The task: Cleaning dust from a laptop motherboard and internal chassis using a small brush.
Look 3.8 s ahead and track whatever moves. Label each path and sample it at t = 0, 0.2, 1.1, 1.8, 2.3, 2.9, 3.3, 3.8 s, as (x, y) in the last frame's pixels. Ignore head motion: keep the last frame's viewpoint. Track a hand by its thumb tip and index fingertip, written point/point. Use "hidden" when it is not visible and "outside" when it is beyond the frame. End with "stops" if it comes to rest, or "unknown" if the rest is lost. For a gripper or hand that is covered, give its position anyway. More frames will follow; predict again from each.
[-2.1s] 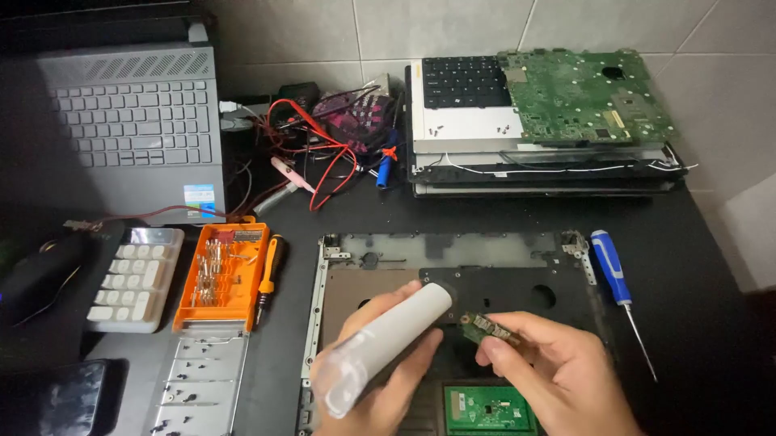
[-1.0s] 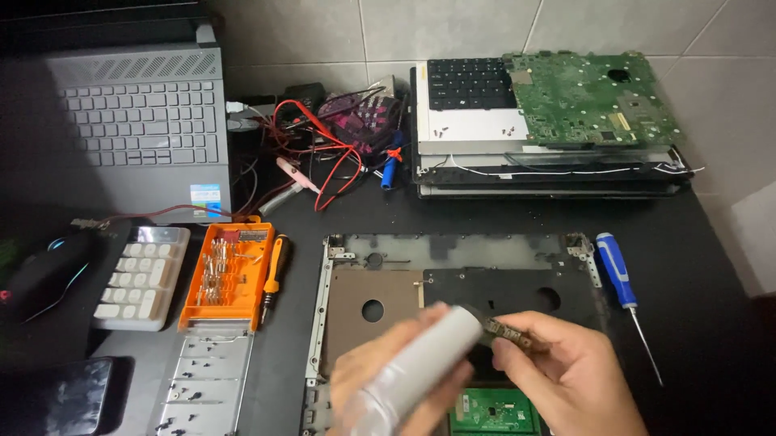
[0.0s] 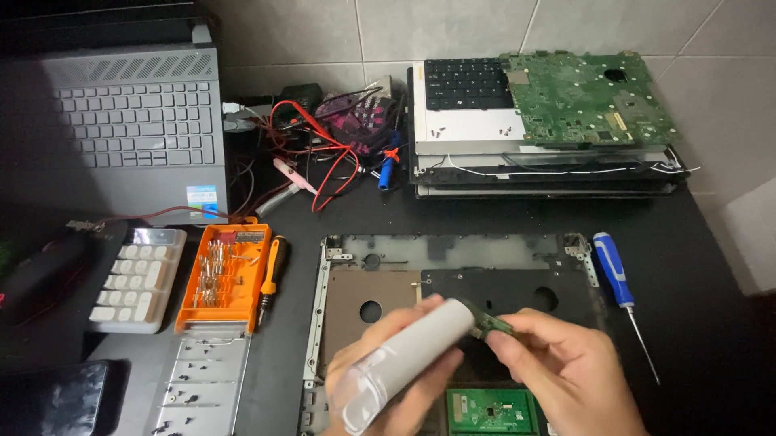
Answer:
white cleaning brush with clear cap: (404, 358) (411, 362) (392, 344) (412, 360) (385, 337) (384, 340) (394, 345) (397, 338)
left hand: (458, 352)/(431, 314) (467, 367)/(446, 326) (443, 353)/(413, 305) (463, 381)/(442, 323) (434, 338)/(407, 296) (434, 341)/(415, 297) (444, 352)/(416, 308) (445, 342)/(430, 301)
right hand: (492, 342)/(481, 344) (493, 341)/(483, 344) (496, 332)/(483, 356) (504, 333)/(483, 353) (497, 331)/(492, 356) (493, 342)/(480, 329) (492, 344)/(479, 335) (492, 344)/(475, 339)

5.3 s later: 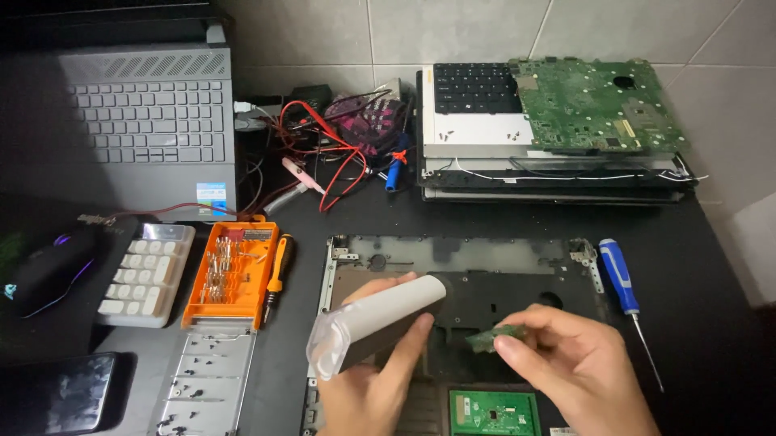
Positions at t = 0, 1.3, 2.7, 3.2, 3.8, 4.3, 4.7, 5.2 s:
white cleaning brush with clear cap: (376, 321) (409, 336) (275, 224) (285, 235) (295, 239) (299, 241) stops
small green port circuit board: (495, 338) (493, 338) (480, 153) (472, 123) stops
large green laptop motherboard: (597, 105) (597, 105) (597, 105) (597, 105) (597, 105) (591, 107) (594, 94) (593, 70)
left hand: (425, 318)/(401, 284) (456, 346)/(439, 303) (316, 232)/(299, 216) (320, 239)/(315, 218) (333, 245)/(310, 218) (336, 245)/(316, 219) (340, 248)/(319, 222) (341, 249)/(322, 223)
right hand: (502, 345)/(493, 343) (501, 343)/(491, 304) (507, 158)/(505, 138) (480, 141)/(475, 136) (619, 109)/(651, 89) (658, 129)/(684, 128) (666, 106)/(680, 118) (679, 48)/(694, 66)

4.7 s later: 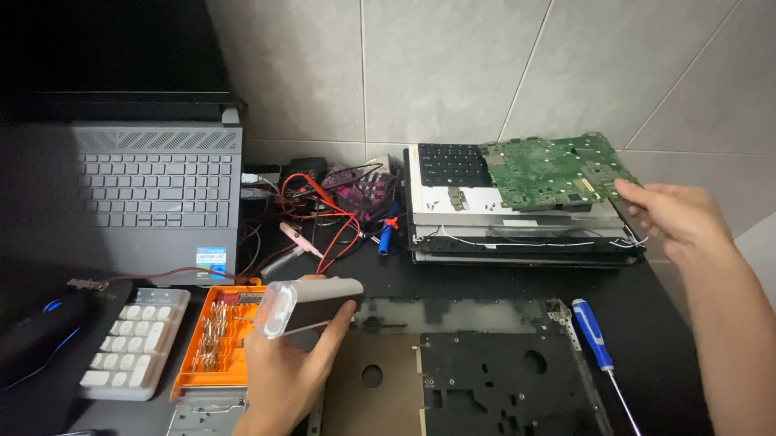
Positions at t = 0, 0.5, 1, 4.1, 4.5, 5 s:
white cleaning brush with clear cap: (309, 304) (312, 306) (317, 305) (346, 296) (354, 317) (357, 325)
large green laptop motherboard: (555, 172) (553, 154) (563, 146) hidden (504, 368) (523, 354)
left hand: (347, 310)/(327, 285) (347, 311)/(330, 286) (352, 313)/(334, 286) (399, 307)/(377, 273) (404, 327)/(381, 293) (406, 336)/(391, 308)
right hand: (613, 185)/(625, 195) (617, 143)/(630, 157) (610, 145)/(613, 140) unknown

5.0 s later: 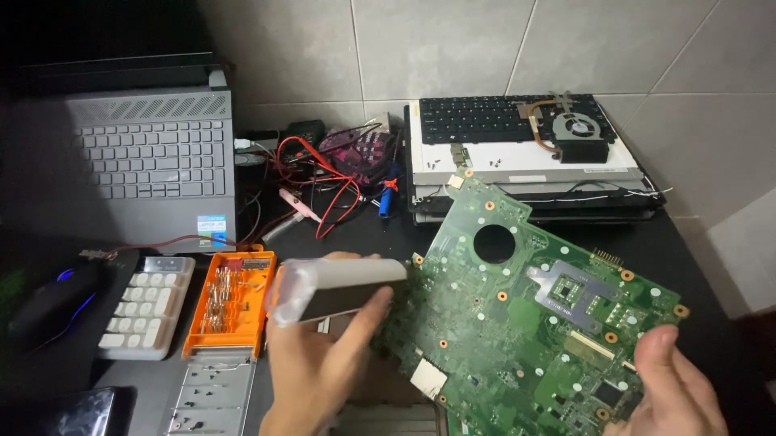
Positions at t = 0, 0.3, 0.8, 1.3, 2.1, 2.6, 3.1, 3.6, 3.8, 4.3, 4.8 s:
white cleaning brush with clear cap: (339, 288) (333, 293) (357, 330) (332, 330) (438, 403) (425, 392) (510, 423) (485, 390) (518, 411) (565, 417) (497, 388)
large green laptop motherboard: (521, 315) (529, 313) (551, 301) (555, 297) (546, 287) (534, 292) (534, 284) (528, 289) (532, 287) (517, 296) (518, 293)
left hand: (389, 298)/(374, 271) (383, 305)/(373, 279) (399, 345)/(377, 306) (387, 334)/(359, 300) (478, 404)/(460, 361) (465, 386)/(445, 351) (489, 365)/(475, 388) (526, 389)/(500, 337) (526, 397)/(530, 356) (535, 395)/(531, 361) (523, 379)/(504, 338)
right hand: (667, 315)/(648, 330) (668, 318)/(636, 342) (698, 312)/(669, 327) (699, 307)/(671, 340) (703, 317)/(666, 378) (678, 318)/(635, 340) (682, 312)/(633, 312) (653, 343)/(623, 330) (679, 326)/(642, 310) (654, 326)/(612, 343) (658, 325)/(613, 323)

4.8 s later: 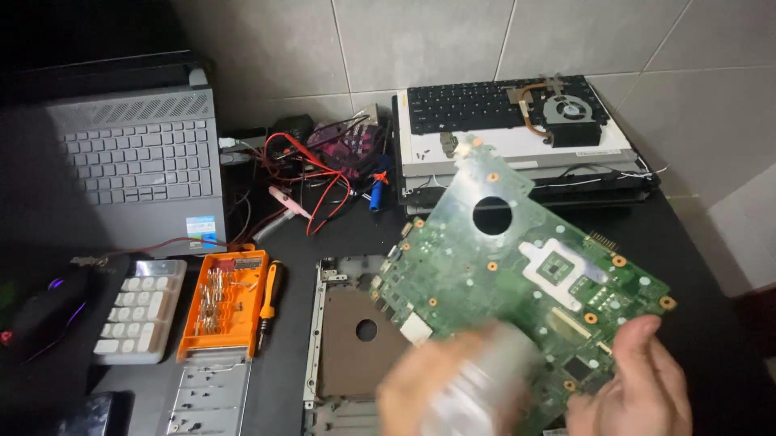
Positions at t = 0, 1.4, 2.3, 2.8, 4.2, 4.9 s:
white cleaning brush with clear cap: (486, 381) (428, 330) (512, 345) (525, 326) (362, 232) (326, 250)
large green laptop motherboard: (508, 285) (490, 304) (456, 322) (451, 325) (478, 331) (497, 306)
left hand: (511, 372)/(491, 331) (492, 332)/(465, 280) (525, 348)/(533, 290) (581, 354)/(561, 288) (412, 238)/(396, 203) (378, 262)/(366, 232)
right hand: (647, 311)/(604, 311) (640, 319)/(605, 315) (609, 324)/(554, 304) (617, 326)/(577, 330) (628, 317)/(595, 336) (640, 316)/(619, 332)

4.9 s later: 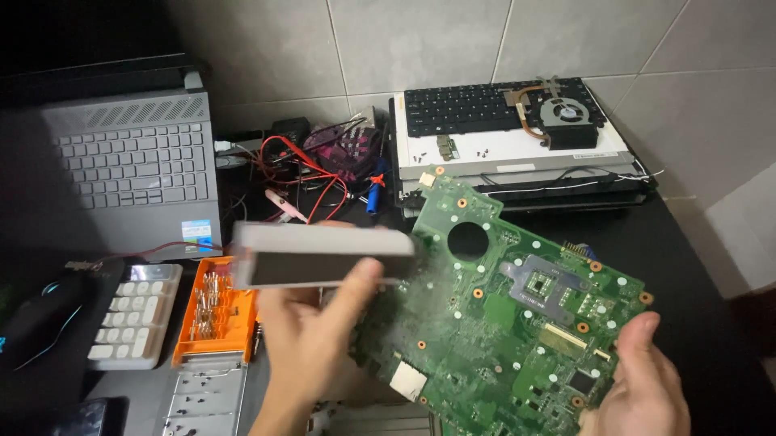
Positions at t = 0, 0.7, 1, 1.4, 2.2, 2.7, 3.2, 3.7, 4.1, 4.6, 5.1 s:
white cleaning brush with clear cap: (324, 256) (363, 268) (370, 276) (343, 261) (397, 320) (413, 355) (493, 419) (441, 381) (467, 364) (543, 411) (544, 400)
large green laptop motherboard: (497, 310) (517, 302) (529, 295) (542, 286) (558, 277) (544, 277) (542, 277) (532, 280) (527, 281) (512, 288) (497, 296)
left hand: (377, 268)/(364, 237) (405, 286)/(398, 261) (413, 300)/(412, 283) (389, 283)/(380, 258) (433, 334)/(423, 292) (467, 376)/(455, 336) (509, 426)/(508, 373) (501, 394)/(481, 337) (516, 383)/(506, 339) (548, 392)/(556, 361) (563, 409)/(563, 338)
right hand: (641, 321)/(620, 336) (666, 312)/(630, 327) (676, 312)/(637, 340) (688, 317)/(638, 339) (627, 383)/(706, 311) (657, 341)/(684, 327) (662, 328)/(652, 345) (639, 343)/(641, 341) (632, 340)/(657, 324) (670, 329)/(604, 312) (644, 331)/(595, 334)

